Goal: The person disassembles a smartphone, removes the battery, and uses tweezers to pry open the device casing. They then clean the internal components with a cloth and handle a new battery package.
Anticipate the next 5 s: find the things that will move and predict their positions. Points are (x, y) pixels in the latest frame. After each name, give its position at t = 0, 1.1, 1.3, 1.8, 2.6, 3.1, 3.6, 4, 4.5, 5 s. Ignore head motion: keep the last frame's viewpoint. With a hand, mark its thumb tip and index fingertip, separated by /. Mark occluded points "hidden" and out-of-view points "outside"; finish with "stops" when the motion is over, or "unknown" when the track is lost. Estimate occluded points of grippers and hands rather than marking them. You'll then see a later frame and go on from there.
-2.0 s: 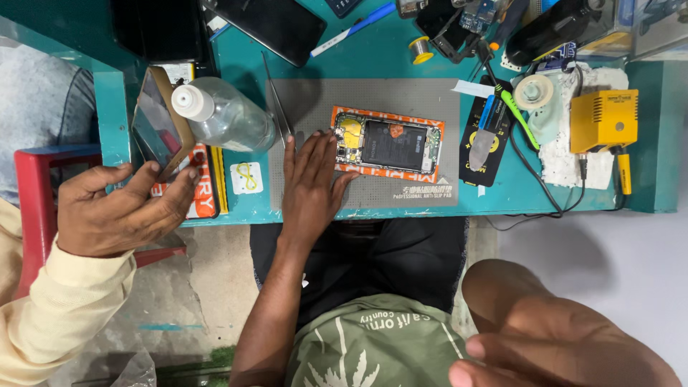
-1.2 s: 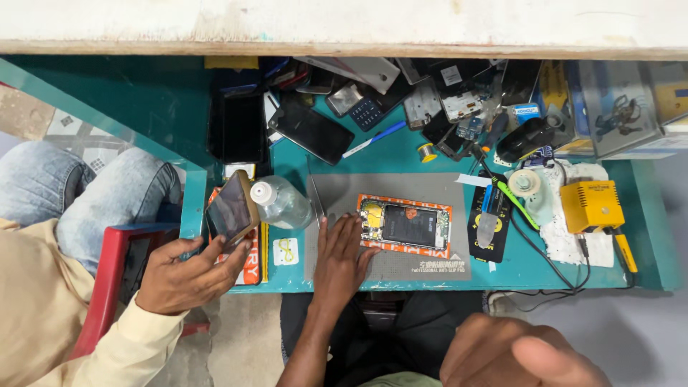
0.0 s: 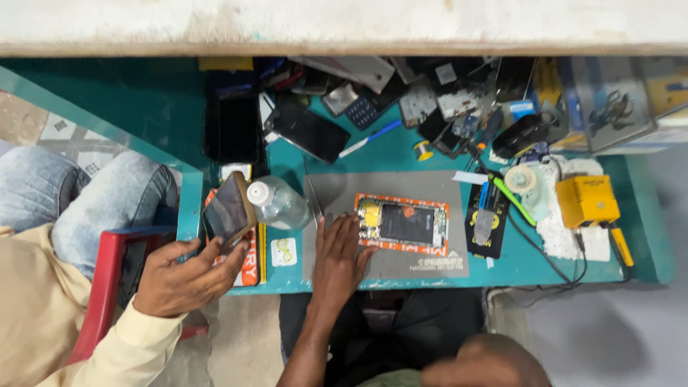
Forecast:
opened smartphone: (402, 223) (380, 237) (377, 239) (377, 245) (371, 239) (370, 239) (361, 229) (376, 226) (365, 220) (366, 222)
black phone battery: (407, 223) (391, 244) (385, 245) (386, 253) (442, 229) (451, 184) stops
orange and white Mercury package: (400, 246) (400, 246) (400, 246) (400, 246) (400, 246) (400, 246) (401, 225) (338, 222) stops
left hand: (376, 249)/(356, 220) (380, 230)/(397, 210) (362, 230)/(391, 212) (368, 234)/(394, 222) (340, 222)/(385, 212) (320, 228)/(385, 210) (308, 229)/(363, 195) (326, 225)/(369, 193) (323, 216)/(370, 194) (327, 215)/(378, 201)
right hand: (399, 309)/(407, 261) (384, 265)/(403, 226) (394, 259)/(402, 229) (402, 241)/(406, 238) (468, 223)/(467, 228) (446, 189)/(461, 167) (411, 257)/(413, 219) (394, 272)/(417, 204) (377, 265)/(403, 220) (400, 255)/(391, 240)

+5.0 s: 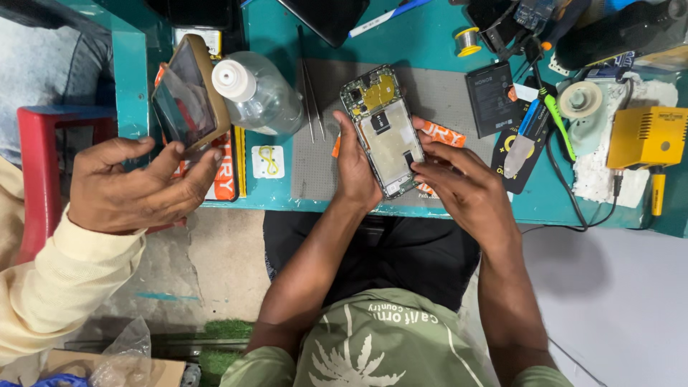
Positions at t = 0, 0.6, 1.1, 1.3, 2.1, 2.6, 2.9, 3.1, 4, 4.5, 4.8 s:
opened smartphone: (384, 133) (387, 136) (397, 137) (393, 138) (390, 136) (396, 142) (400, 149) (401, 149) (410, 152) (420, 152) (419, 154)
left hand: (331, 115)/(403, 105) (339, 119)/(412, 115) (357, 118)/(406, 108) (354, 120)/(399, 108) (352, 117)/(402, 111) (356, 127)/(403, 106) (347, 126)/(426, 124) (348, 124)/(423, 117) (375, 146)/(412, 127) (391, 151)/(422, 120) (392, 151)/(422, 121)
right hand: (420, 181)/(415, 163) (434, 156)/(434, 156) (402, 139)/(407, 120) (397, 126)/(398, 117) (408, 146)/(414, 138) (386, 187)/(418, 141) (373, 188)/(409, 147) (373, 187)/(408, 148) (384, 191)/(414, 149) (402, 192)/(431, 153) (406, 200)/(431, 146)

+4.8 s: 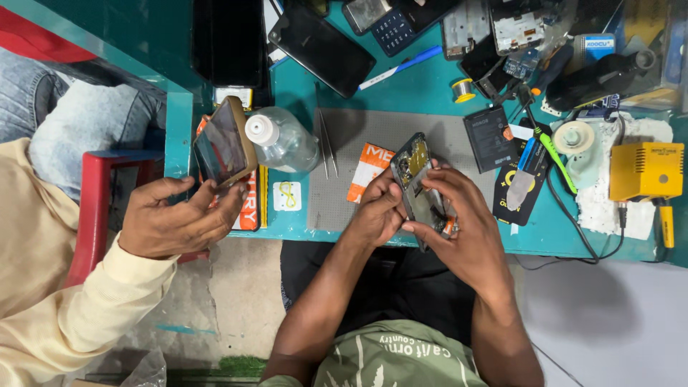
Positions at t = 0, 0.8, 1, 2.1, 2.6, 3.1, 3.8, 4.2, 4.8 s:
opened smartphone: (418, 189) (428, 195) (439, 196) (442, 203) (440, 203) (436, 206) (438, 205) (431, 200) (408, 171)
left hand: (394, 186)/(421, 161) (427, 193)/(419, 153) (436, 201)/(426, 152) (441, 226)/(412, 167) (433, 228)/(406, 170) (433, 229)/(400, 166) (439, 216)/(410, 163) (431, 204)/(402, 157) (406, 167)/(393, 150)
right hand: (407, 229)/(426, 181) (428, 227)/(429, 189) (440, 229)/(443, 188) (451, 246)/(454, 203) (449, 252)/(446, 209) (439, 239)/(445, 208) (441, 246)/(443, 204) (439, 231)/(442, 195) (435, 210)/(436, 194)

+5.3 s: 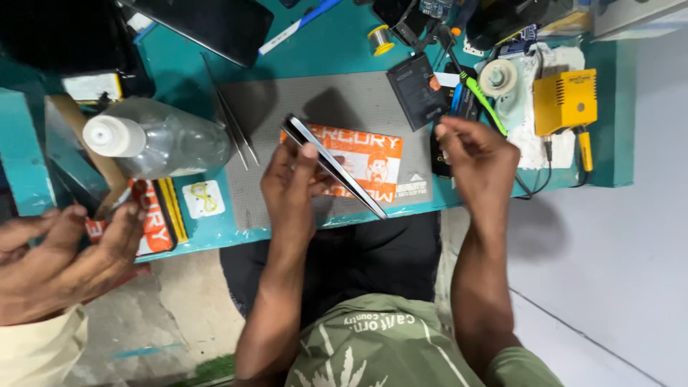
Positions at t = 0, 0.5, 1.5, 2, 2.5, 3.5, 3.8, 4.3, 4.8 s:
opened smartphone: (333, 164) (346, 220) (349, 152) (341, 127) (337, 127) (334, 123) (334, 122) (336, 120) (330, 122)
metal tweezers: (229, 113) (229, 113) (470, 128) (488, 109) (456, 202) (445, 202) (448, 202) (441, 192) (449, 202)
left hand: (317, 153)/(318, 134) (328, 208)/(328, 175) (320, 136)/(318, 123) (312, 112)/(301, 97) (308, 113)/(300, 104) (308, 110)/(300, 101) (307, 108)/(299, 100) (307, 108)/(300, 99) (299, 108)/(294, 101)
right hand: (442, 130)/(445, 120) (267, 119)/(286, 88) (418, 153)/(425, 151) (431, 110)/(422, 104) (405, 185)/(423, 177) (404, 180)/(418, 177) (408, 181)/(420, 180) (418, 178)/(421, 174) (422, 186)/(428, 178)

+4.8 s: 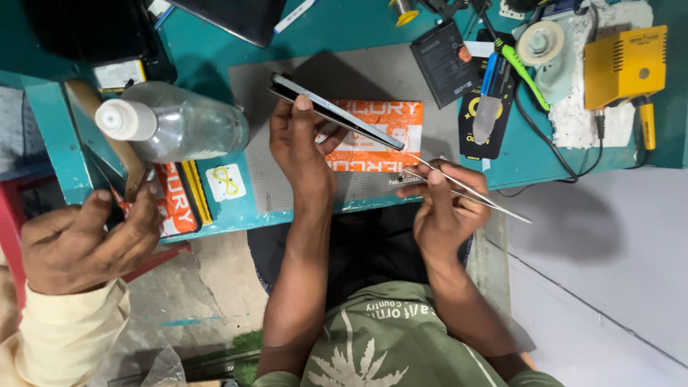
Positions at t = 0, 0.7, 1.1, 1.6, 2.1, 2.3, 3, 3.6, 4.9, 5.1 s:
opened smartphone: (338, 112) (343, 118) (341, 114) (350, 120) (354, 114) (352, 112) (353, 118) (304, 127) (321, 117) (319, 116)
metal tweezers: (469, 190) (398, 70) (375, 71) (375, 71) (375, 71) (375, 71) (375, 71) (375, 71) (478, 193) (470, 192)
left hand: (302, 102)/(300, 94) (307, 106)/(309, 98) (317, 103)/(318, 93) (340, 122)/(320, 83) (345, 117)/(323, 77) (374, 137)/(322, 74) (372, 154)/(327, 82) (310, 135)/(283, 97) (325, 123)/(289, 101) (325, 123)/(289, 102)
right hand: (440, 174)/(446, 164) (405, 100)/(419, 75) (371, 162)/(367, 122) (388, 176)/(377, 131) (389, 170)/(380, 129) (388, 171)/(382, 128) (386, 172)/(380, 135) (400, 120)/(401, 95) (433, 170)/(460, 175) (430, 167)/(456, 172)

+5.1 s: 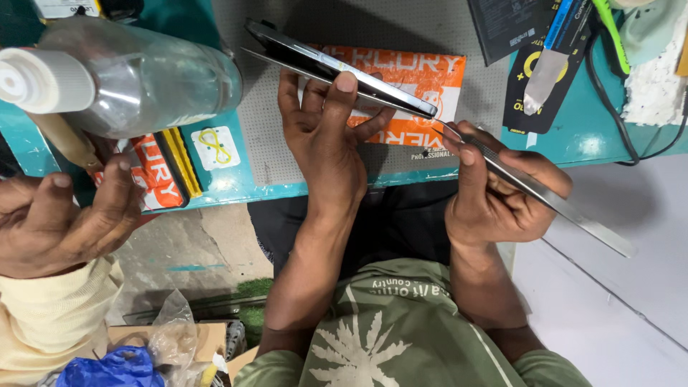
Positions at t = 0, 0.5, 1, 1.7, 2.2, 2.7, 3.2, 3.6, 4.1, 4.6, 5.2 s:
opened smartphone: (340, 71) (337, 67) (337, 68) (338, 67) (338, 64) (340, 64) (334, 59) (335, 55) (343, 56) (342, 59) (337, 66)
metal tweezers: (533, 189) (527, 171) (552, 147) (532, 167) (534, 155) (564, 142) (532, 81) (540, 183) (516, 180) (524, 158) (522, 143)
left hand: (347, 82)/(302, 49) (346, 78)/(298, 48) (351, 83)/(292, 49) (353, 85)/(286, 51) (354, 77)/(292, 47) (356, 76)/(293, 42) (347, 68)/(295, 38) (346, 69)/(300, 33) (351, 68)/(329, 42) (346, 66)/(329, 44) (342, 68)/(332, 45)
right hand: (479, 144)/(514, 154) (473, 135)/(507, 140) (478, 120)/(505, 125) (451, 130)/(481, 131) (473, 124)/(494, 125) (466, 113)/(489, 117) (462, 95)/(488, 87) (467, 140)/(490, 141) (452, 138)/(475, 138) (459, 125)/(482, 122) (458, 122)/(473, 118)

